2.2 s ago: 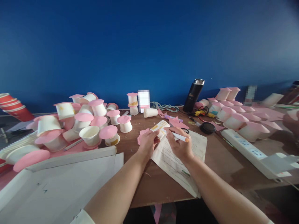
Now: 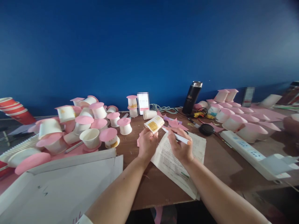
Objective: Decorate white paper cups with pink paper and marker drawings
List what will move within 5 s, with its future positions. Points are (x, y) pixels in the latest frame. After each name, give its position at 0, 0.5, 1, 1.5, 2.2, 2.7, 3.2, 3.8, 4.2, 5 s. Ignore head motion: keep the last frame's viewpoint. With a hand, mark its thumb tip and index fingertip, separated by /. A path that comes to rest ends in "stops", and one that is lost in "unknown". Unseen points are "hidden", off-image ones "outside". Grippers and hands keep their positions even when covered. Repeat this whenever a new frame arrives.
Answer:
white marker with orange end: (179, 138) (180, 138) (179, 138) (179, 138) (179, 138) (176, 139) (173, 139) stops
left hand: (158, 134)/(155, 139) (154, 130)/(150, 132) (149, 128)/(149, 128) (151, 130)/(148, 130) (150, 128)/(148, 129) (151, 129)/(149, 130) (154, 130)/(151, 132) (153, 130)/(151, 132) (155, 130)/(153, 133) (161, 134)/(161, 140)
right hand: (171, 131)/(167, 130) (171, 131)/(167, 131) (170, 131)/(166, 131) (170, 131)/(166, 130) (169, 131)/(166, 130) (167, 133)/(163, 131) (164, 134)/(161, 133) (165, 133)/(162, 133) (163, 134)/(160, 133) (165, 133)/(161, 130)

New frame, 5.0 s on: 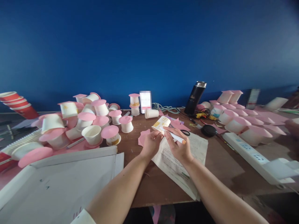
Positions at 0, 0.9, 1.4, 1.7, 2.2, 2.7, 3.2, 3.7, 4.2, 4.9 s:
white marker with orange end: (176, 137) (179, 135) (179, 135) (179, 134) (178, 134) (177, 134) (176, 134) (177, 134) (175, 134) (176, 129)
left hand: (163, 133)/(162, 139) (161, 134)/(159, 142) (161, 135)/(160, 141) (161, 133)/(160, 141) (160, 133)/(161, 139) (162, 129)/(161, 137) (162, 132)/(161, 139) (159, 129)/(158, 132) (158, 130)/(156, 132) (157, 130)/(157, 130)
right hand: (167, 132)/(163, 129) (170, 130)/(167, 128) (170, 130)/(167, 128) (170, 130)/(167, 129) (169, 130)/(166, 129) (169, 131)/(165, 131) (167, 132)/(164, 131) (168, 131)/(165, 131) (168, 131)/(164, 131) (168, 125)/(170, 124)

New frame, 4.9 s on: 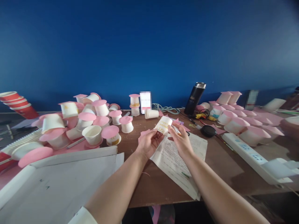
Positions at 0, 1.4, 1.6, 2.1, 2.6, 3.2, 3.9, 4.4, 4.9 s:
left hand: (157, 130)/(157, 130) (157, 129)/(154, 132) (156, 129)/(154, 131) (156, 129)/(154, 131) (155, 129)/(155, 129) (153, 129)/(152, 130) (167, 133)/(166, 134) (156, 130)/(155, 130) (156, 130)/(155, 131)
right hand: (169, 125)/(171, 124) (168, 131)/(164, 131) (170, 130)/(166, 132) (168, 131)/(165, 132) (170, 130)/(167, 132) (172, 128)/(169, 129) (167, 127)/(167, 129) (175, 128)/(171, 125) (170, 131)/(165, 130)

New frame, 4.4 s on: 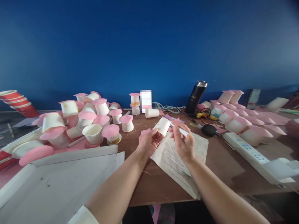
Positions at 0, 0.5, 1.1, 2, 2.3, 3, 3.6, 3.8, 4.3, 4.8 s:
white marker with orange end: (182, 131) (178, 133) (178, 133) (172, 135) (171, 140) (172, 139) (172, 135) stops
left hand: (157, 129)/(156, 129) (156, 129)/(156, 130) (156, 129)/(155, 130) (161, 133)/(158, 135) (164, 134)/(163, 137) stops
right hand: (176, 127)/(172, 124) (171, 130)/(166, 129) (171, 130)/(167, 130) (164, 134)/(162, 135) (162, 137)/(160, 137) stops

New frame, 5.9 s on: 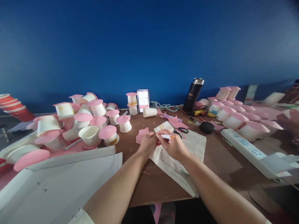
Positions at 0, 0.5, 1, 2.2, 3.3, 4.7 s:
white marker with orange end: (166, 136) (166, 137) (166, 137) (166, 138) (176, 133) (175, 135)
left hand: (162, 134)/(160, 138) (162, 136)/(159, 139) (160, 137)/(160, 138) (159, 137)/(160, 138) (160, 130)/(157, 135) (157, 128)/(154, 131)
right hand: (159, 135)/(157, 136) (158, 135)/(156, 136) (159, 136)/(156, 136) (158, 136)/(156, 136) (163, 129)/(164, 131) (163, 130)/(164, 132)

